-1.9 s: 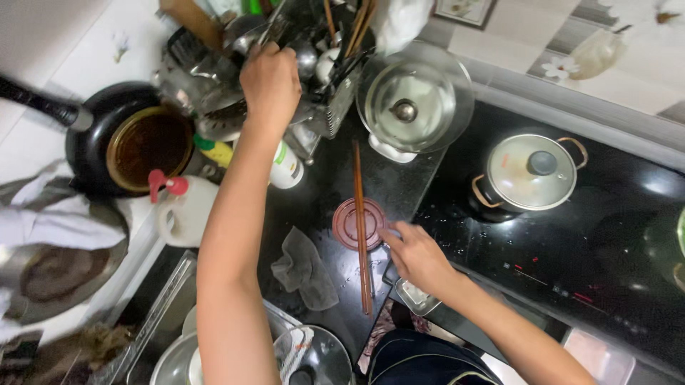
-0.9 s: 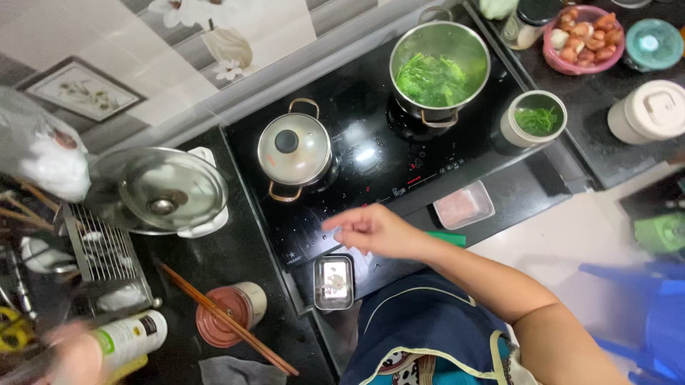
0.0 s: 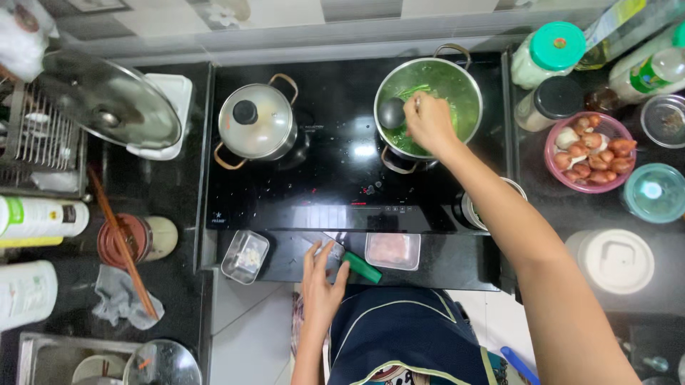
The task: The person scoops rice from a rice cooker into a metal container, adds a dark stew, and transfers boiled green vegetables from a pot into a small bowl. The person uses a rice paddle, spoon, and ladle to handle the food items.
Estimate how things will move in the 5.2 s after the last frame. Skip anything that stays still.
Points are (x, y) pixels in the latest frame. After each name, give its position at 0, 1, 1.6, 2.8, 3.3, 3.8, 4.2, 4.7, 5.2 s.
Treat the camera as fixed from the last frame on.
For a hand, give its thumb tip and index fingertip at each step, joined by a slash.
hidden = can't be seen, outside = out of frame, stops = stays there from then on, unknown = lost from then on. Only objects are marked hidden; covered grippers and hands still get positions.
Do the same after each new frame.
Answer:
metal ladle: (396, 112) (407, 118) (483, 141) (415, 113) (417, 114) (445, 122) (517, 190) (486, 136) (421, 108)
left hand: (346, 264)/(331, 242) (332, 273)/(322, 255) (344, 271)/(339, 253) (331, 284)/(325, 266) (325, 282)/(317, 264) (335, 280)/(330, 262) (348, 279)/(345, 259) (346, 283)/(343, 262) (322, 290)/(316, 271)
right hand: (408, 100)/(409, 112) (441, 109)/(430, 115) (547, 142)/(527, 148) (429, 110)/(427, 113) (442, 106)/(435, 112) (502, 121)/(488, 125) (562, 204)/(547, 206) (518, 167)/(510, 161) (432, 107)/(433, 109)

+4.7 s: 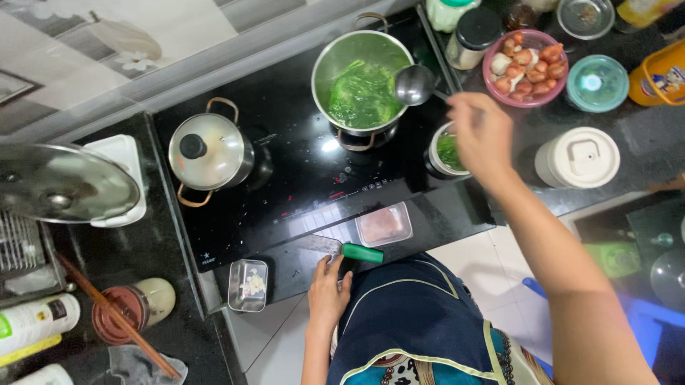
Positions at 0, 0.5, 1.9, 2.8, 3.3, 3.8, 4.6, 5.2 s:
metal ladle: (423, 88) (361, 84) (486, 139) (492, 151) (405, 95) (402, 94) (378, 108) (378, 108)
cream round container with steel lining and greens: (448, 151) (448, 151) (448, 151) (469, 142) (471, 145) (442, 175) (395, 228) (310, 344)
left hand: (349, 274)/(340, 256) (329, 289)/(318, 273) (429, 204)/(420, 176) (472, 177)/(426, 130) (450, 165)/(436, 149) (427, 196)/(408, 168) (375, 251)/(353, 224) (290, 334)/(304, 304)
right hand: (461, 106)/(453, 103) (368, 80)/(370, 82) (506, 183)/(500, 171) (500, 188)/(494, 173) (435, 133)/(431, 126) (430, 104)/(425, 104) (411, 216)/(412, 189) (316, 303)/(304, 300)

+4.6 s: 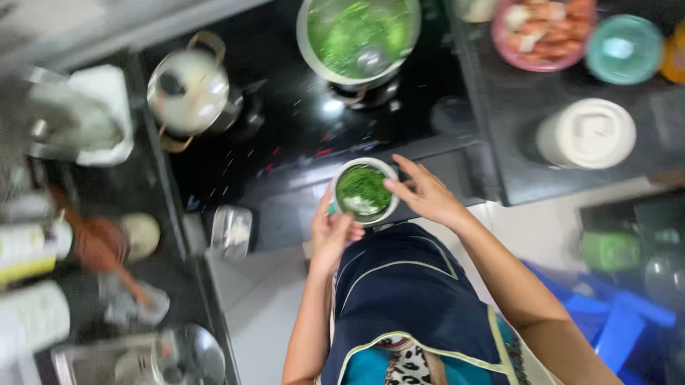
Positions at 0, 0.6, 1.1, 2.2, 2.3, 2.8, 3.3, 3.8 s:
cream round container with steel lining and greens: (364, 191) (268, 298) outside outside outside outside outside outside
left hand: (348, 214)/(330, 186) (259, 286)/(276, 260) outside outside outside outside outside outside
right hand: (386, 182)/(393, 154) (281, 259)/(272, 256) (213, 364)/(212, 365) outside outside outside outside outside

